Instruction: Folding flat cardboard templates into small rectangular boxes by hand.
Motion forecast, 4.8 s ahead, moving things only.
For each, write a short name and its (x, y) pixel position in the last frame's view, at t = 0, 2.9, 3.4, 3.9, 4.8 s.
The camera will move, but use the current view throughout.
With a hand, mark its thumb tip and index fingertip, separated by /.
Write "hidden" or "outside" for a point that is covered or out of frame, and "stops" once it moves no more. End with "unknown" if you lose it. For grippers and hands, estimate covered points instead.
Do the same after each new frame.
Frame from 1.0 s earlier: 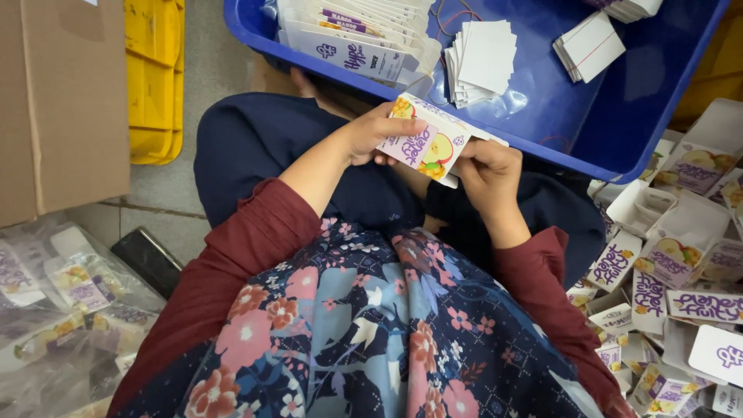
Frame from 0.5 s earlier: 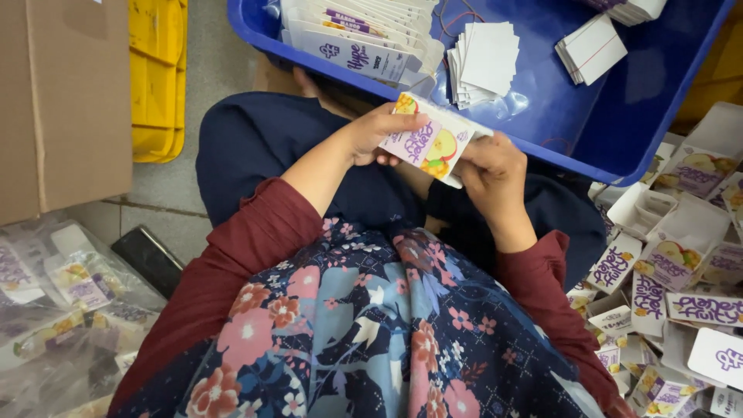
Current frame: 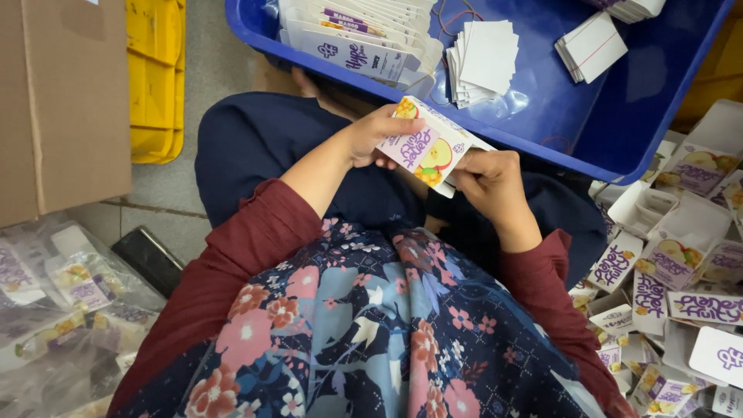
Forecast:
white and purple fruit-print carton: (354, 56) (370, 67) (370, 63) (416, 48) (407, 54)
left hand: (420, 122)/(417, 130) (363, 62)/(361, 57) (376, 67)/(367, 63) (401, 44)/(403, 51) (371, 21)/(361, 13)

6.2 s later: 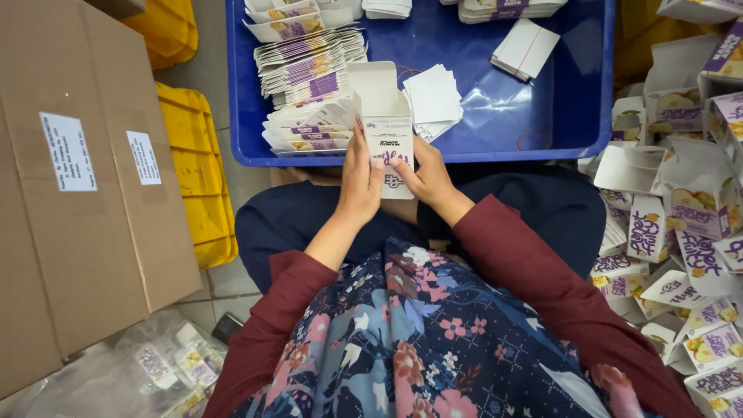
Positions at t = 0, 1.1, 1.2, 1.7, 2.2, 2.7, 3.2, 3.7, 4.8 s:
white and purple fruit-print carton: (385, 137) (389, 177) (389, 182) (390, 201) (385, 202) (387, 203) (386, 203) (387, 205) (346, 149)
white cardboard insert: (434, 94) (434, 94) (434, 94) (434, 94) (434, 94) (434, 94) (434, 94) (434, 94) (414, 93)
left hand: (379, 159)/(358, 122) (380, 169)/(374, 140) (381, 173)/(376, 150) (389, 195)/(391, 168) (386, 196)/(368, 141) (394, 198)/(389, 155) (389, 194)/(381, 152) (386, 196)/(382, 177) (348, 172)/(340, 150)
right hand: (389, 161)/(391, 136) (398, 175)/(403, 139) (398, 182)/(404, 152) (419, 173)/(413, 139) (405, 181)/(398, 161) (405, 179)/(394, 165) (395, 188)/(392, 169) (395, 186)/(391, 177) (395, 104)/(416, 70)

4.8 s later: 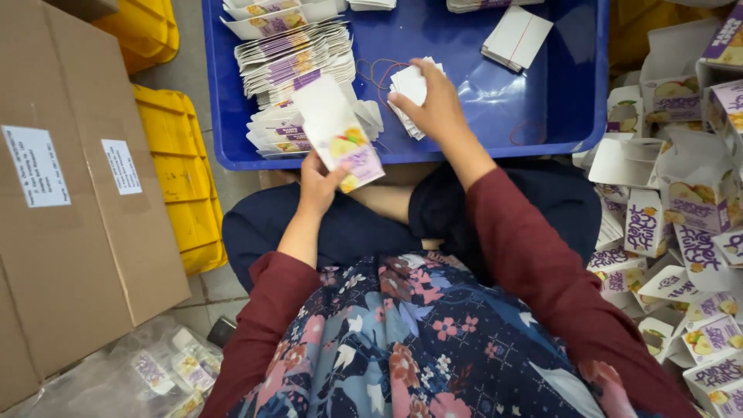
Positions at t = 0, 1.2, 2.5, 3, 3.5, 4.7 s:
white and purple fruit-print carton: (345, 145) (346, 151) (349, 162) (352, 164) (357, 177) (372, 175)
white cardboard insert: (412, 86) (417, 85) (400, 148) (387, 159) (396, 177) hidden
left hand: (347, 169)/(338, 146) (348, 173)/(339, 150) (355, 188)/(332, 151) (342, 167)/(326, 141) (344, 179)/(320, 155) (344, 176)/(355, 150)
right hand: (393, 98)/(414, 62) (416, 108)/(431, 66) (401, 161)/(390, 143) (398, 164)/(384, 152) (400, 179)/(392, 164) (407, 167)/(405, 166)

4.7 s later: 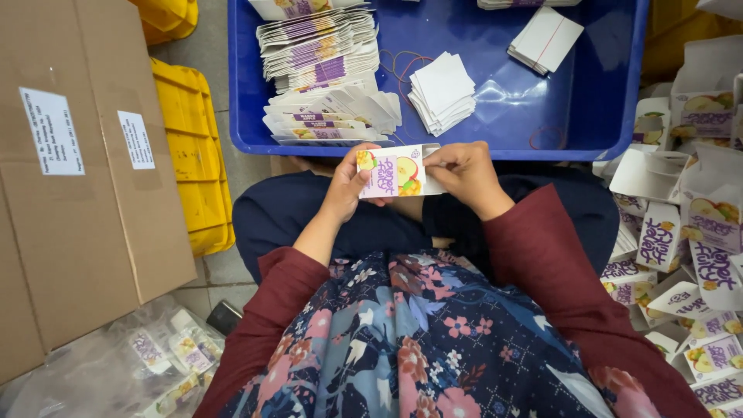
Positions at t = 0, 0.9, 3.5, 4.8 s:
white and purple fruit-print carton: (392, 172) (368, 133) hidden hidden
white and purple fruit-print carton: hidden hidden (372, 129) (393, 153)
left hand: (365, 171)/(375, 146) (344, 169)/(329, 130) (335, 132)/(335, 126) (383, 175)/(354, 130)
right hand: (428, 167)/(427, 166) (459, 136)/(470, 118) (479, 165)/(523, 120) (416, 170)/(437, 128)

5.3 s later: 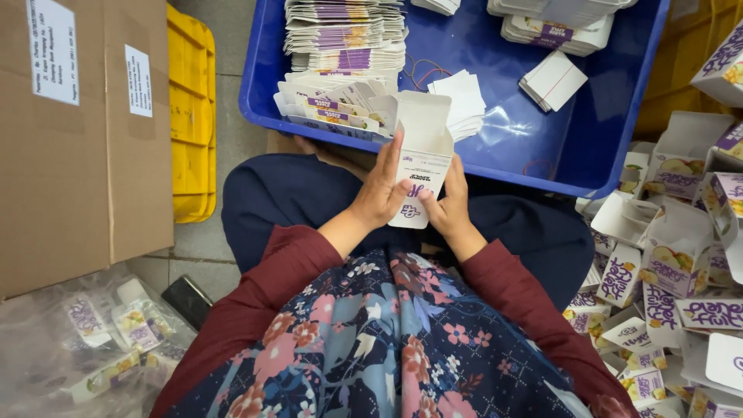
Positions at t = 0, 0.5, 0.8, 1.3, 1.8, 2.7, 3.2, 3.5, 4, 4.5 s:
white and purple fruit-print carton: (420, 165) (420, 170) (425, 171) (421, 185) (424, 200) (419, 201) (416, 206) (420, 194) (405, 185) (410, 156)
left hand: (410, 182)/(401, 131) (417, 182)/(411, 133) (417, 193)/(400, 131) (415, 191)/(412, 153) (418, 203)/(423, 168) (417, 201)/(413, 160) (411, 198)/(417, 160) (412, 190)/(417, 159) (387, 153)/(391, 144) (405, 196)/(399, 150)
right hand: (418, 196)/(430, 154) (418, 195)/(432, 155) (433, 188)/(454, 139) (436, 182)/(438, 162) (452, 179)/(479, 127) (444, 181)/(434, 170) (427, 188)/(425, 174) (427, 185)/(440, 151) (415, 191)/(428, 158) (433, 164)/(432, 121)

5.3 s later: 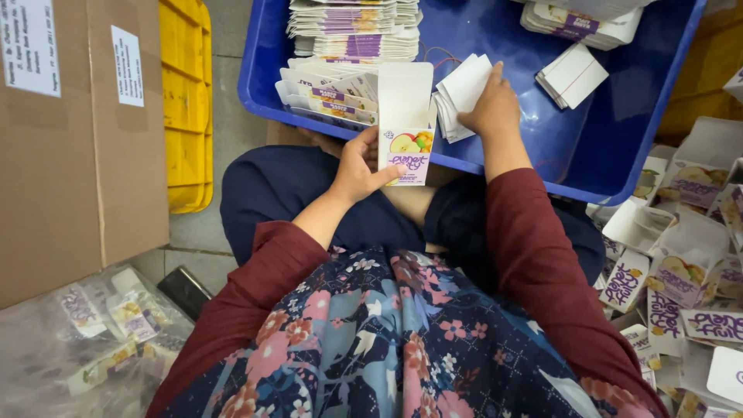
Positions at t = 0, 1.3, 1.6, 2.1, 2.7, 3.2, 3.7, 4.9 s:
white and purple fruit-print carton: (406, 139) (414, 144) (419, 144) (421, 148) (420, 160) (421, 165) (413, 177) (413, 176)
white cardboard insert: (467, 82) (520, 119) (522, 116) (521, 135) (465, 163) (461, 178) hidden hidden
left hand: (398, 174)/(392, 132) (409, 176)/(399, 127) (406, 175)/(395, 125) (411, 180)/(405, 120) (411, 179)/(408, 136) (411, 178)/(411, 142) (407, 162)/(413, 142) (402, 155)/(412, 143)
right hand: (462, 120)/(504, 63) (548, 118)/(505, 113) (535, 116)/(522, 107) (525, 145)/(532, 123) (470, 175)/(467, 148) (468, 191)/(469, 168) (435, 193)/(436, 179) (441, 195)/(434, 186)

